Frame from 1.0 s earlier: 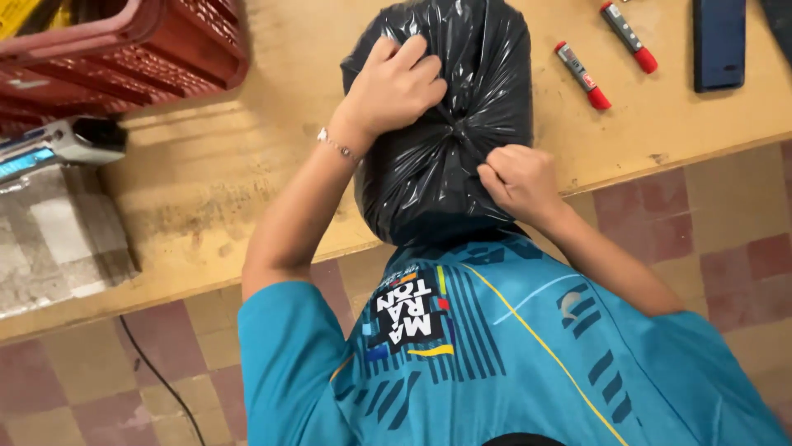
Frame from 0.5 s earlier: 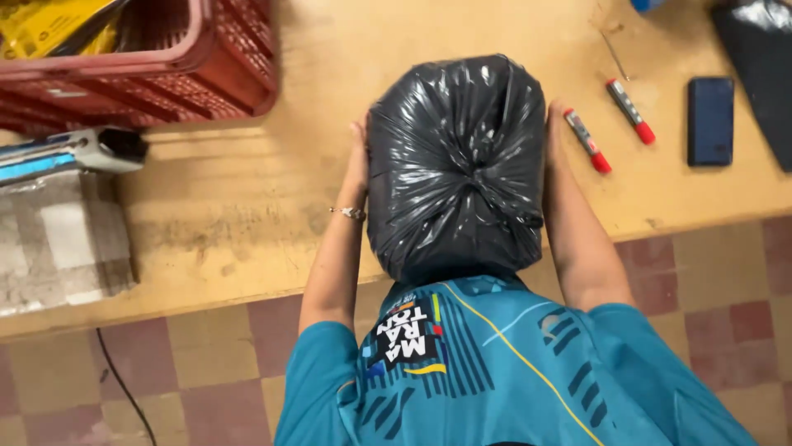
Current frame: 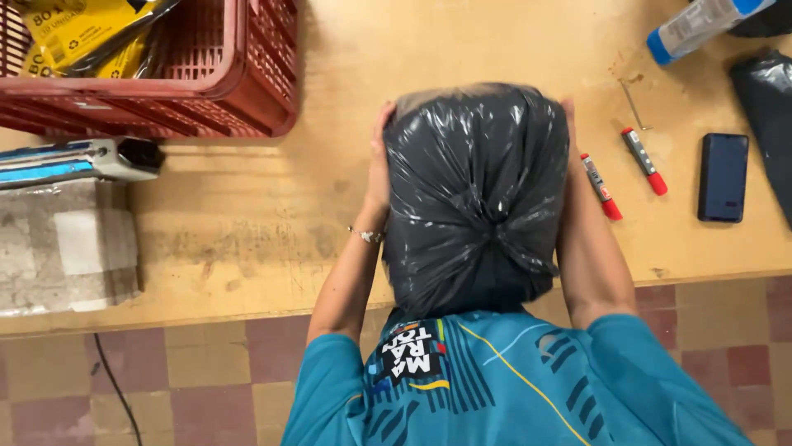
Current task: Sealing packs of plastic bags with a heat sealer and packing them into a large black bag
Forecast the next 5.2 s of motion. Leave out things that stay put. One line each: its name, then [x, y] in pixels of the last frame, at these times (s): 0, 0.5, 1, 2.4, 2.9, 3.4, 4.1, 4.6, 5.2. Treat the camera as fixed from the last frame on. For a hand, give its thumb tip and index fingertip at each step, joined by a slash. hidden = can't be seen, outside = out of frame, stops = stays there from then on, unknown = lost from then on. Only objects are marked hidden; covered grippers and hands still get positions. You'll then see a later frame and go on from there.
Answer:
knotted full black bag: [475, 198] [462, 164] [469, 172] [444, 193] stops
red and silver marker: [600, 187] [600, 187] [600, 187] [571, 159] [555, 321] [608, 341] [462, 324] [440, 308] [519, 349]
red marker cap: [611, 209] [611, 209] [611, 209] hidden [506, 312] [452, 347] [447, 225] [444, 226] [443, 314]
left hand: [374, 137]/[392, 105] [345, 186]/[359, 146] [357, 178]/[378, 148] [463, 252]/[452, 249] [529, 334]/[515, 317] [465, 369]/[459, 360] [455, 248]/[440, 232] [452, 246]/[436, 238] [453, 330]/[449, 306]
right hand: [566, 97]/[528, 87] [568, 146]/[533, 141] [540, 216]/[525, 202] [570, 165]/[580, 155] [519, 304]/[524, 290] [562, 311]/[555, 303] [445, 281]/[453, 275] [430, 272]/[438, 266] [495, 318]/[491, 307]

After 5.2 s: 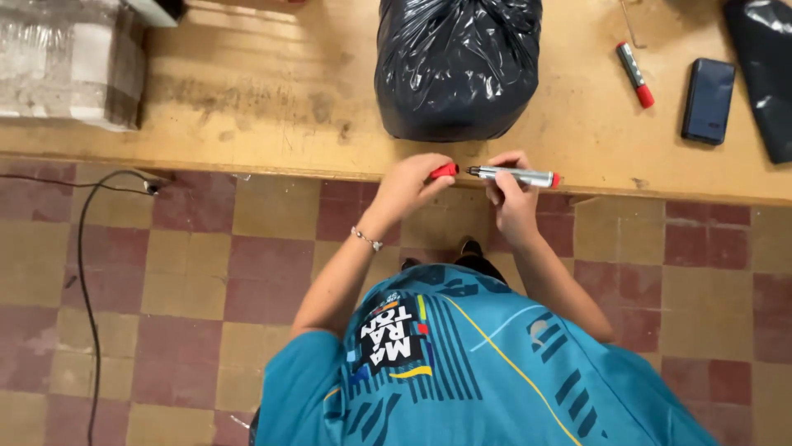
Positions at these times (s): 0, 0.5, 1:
red and silver marker: [516, 176] [488, 185] [517, 156]
red marker cap: [444, 171] [449, 197] [492, 186]
left hand: [453, 178]/[452, 158] [457, 207]/[450, 199] [480, 213]/[468, 190]
right hand: [496, 170]/[493, 160] [468, 181]/[471, 180] [501, 148]/[497, 166]

